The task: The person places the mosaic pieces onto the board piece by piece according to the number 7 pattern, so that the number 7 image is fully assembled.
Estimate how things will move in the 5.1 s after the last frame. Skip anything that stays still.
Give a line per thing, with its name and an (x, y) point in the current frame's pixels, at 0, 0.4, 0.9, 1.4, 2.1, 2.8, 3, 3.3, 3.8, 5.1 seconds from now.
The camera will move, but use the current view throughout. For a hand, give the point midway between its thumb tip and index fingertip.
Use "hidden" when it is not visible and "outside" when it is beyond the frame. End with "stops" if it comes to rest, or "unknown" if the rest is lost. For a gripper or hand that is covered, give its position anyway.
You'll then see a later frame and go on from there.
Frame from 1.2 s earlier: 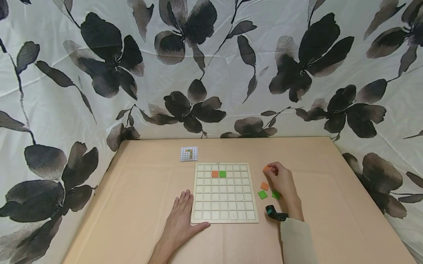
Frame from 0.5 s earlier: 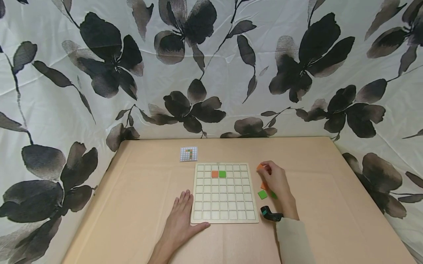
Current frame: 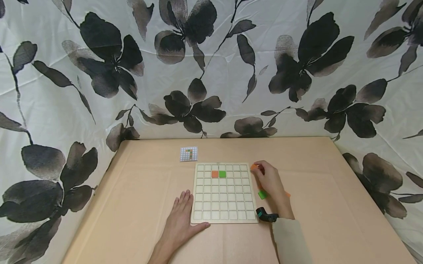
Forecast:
orange square mosaic tile: (254, 167) (249, 168) (242, 170) (236, 172) (232, 174) stops
right hand: (253, 168) (248, 168) (241, 170) (236, 172) (231, 174) stops

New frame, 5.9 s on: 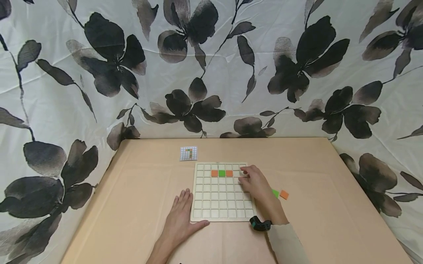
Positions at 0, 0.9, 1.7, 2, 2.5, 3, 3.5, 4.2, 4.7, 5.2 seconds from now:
green square mosaic tile: (262, 193) (262, 193) (262, 193) (262, 193) (262, 193) (262, 193) (262, 194) (261, 190) (257, 186) (252, 178)
right hand: (239, 174) (253, 177) (258, 190) (259, 194) (259, 196) (259, 197) (259, 198) (257, 193) (255, 188) (251, 180)

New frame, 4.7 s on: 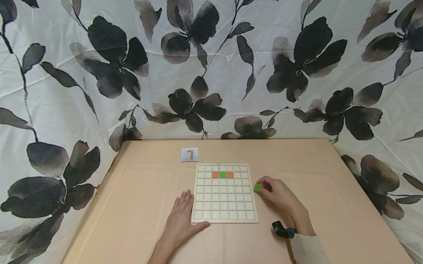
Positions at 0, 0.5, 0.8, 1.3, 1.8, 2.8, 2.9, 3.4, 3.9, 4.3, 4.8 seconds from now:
green square mosaic tile: (258, 188) (253, 179) (248, 177) (243, 173) (239, 175) (233, 177) (233, 177) (232, 176) (232, 177) (231, 180) (230, 180)
right hand: (256, 189) (252, 181) (247, 179) (242, 174) (239, 175) (233, 178) (232, 178) (233, 176) (232, 177) (231, 180) (231, 180)

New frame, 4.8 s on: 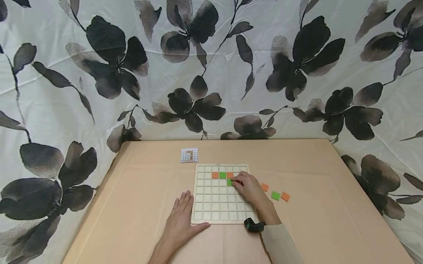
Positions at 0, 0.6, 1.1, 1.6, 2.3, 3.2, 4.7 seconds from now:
right hand: (230, 182) (233, 178) (236, 175) (239, 174) (245, 178) (254, 177) (263, 187)

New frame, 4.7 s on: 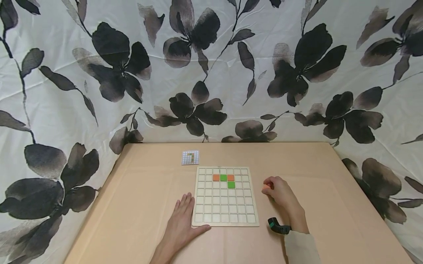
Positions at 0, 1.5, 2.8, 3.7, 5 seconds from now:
orange square mosaic tile: (266, 188) (262, 175) (250, 178) (240, 185) (234, 187)
right hand: (263, 189) (262, 174) (249, 179) (239, 187) (234, 188)

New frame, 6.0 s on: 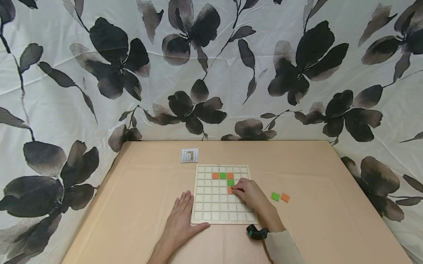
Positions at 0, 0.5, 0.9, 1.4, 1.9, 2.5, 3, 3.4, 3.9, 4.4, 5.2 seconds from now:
right hand: (230, 192) (230, 192) (231, 190) (234, 186) (239, 186) (247, 188) (256, 190) (263, 192) (271, 195) (277, 198) (277, 199)

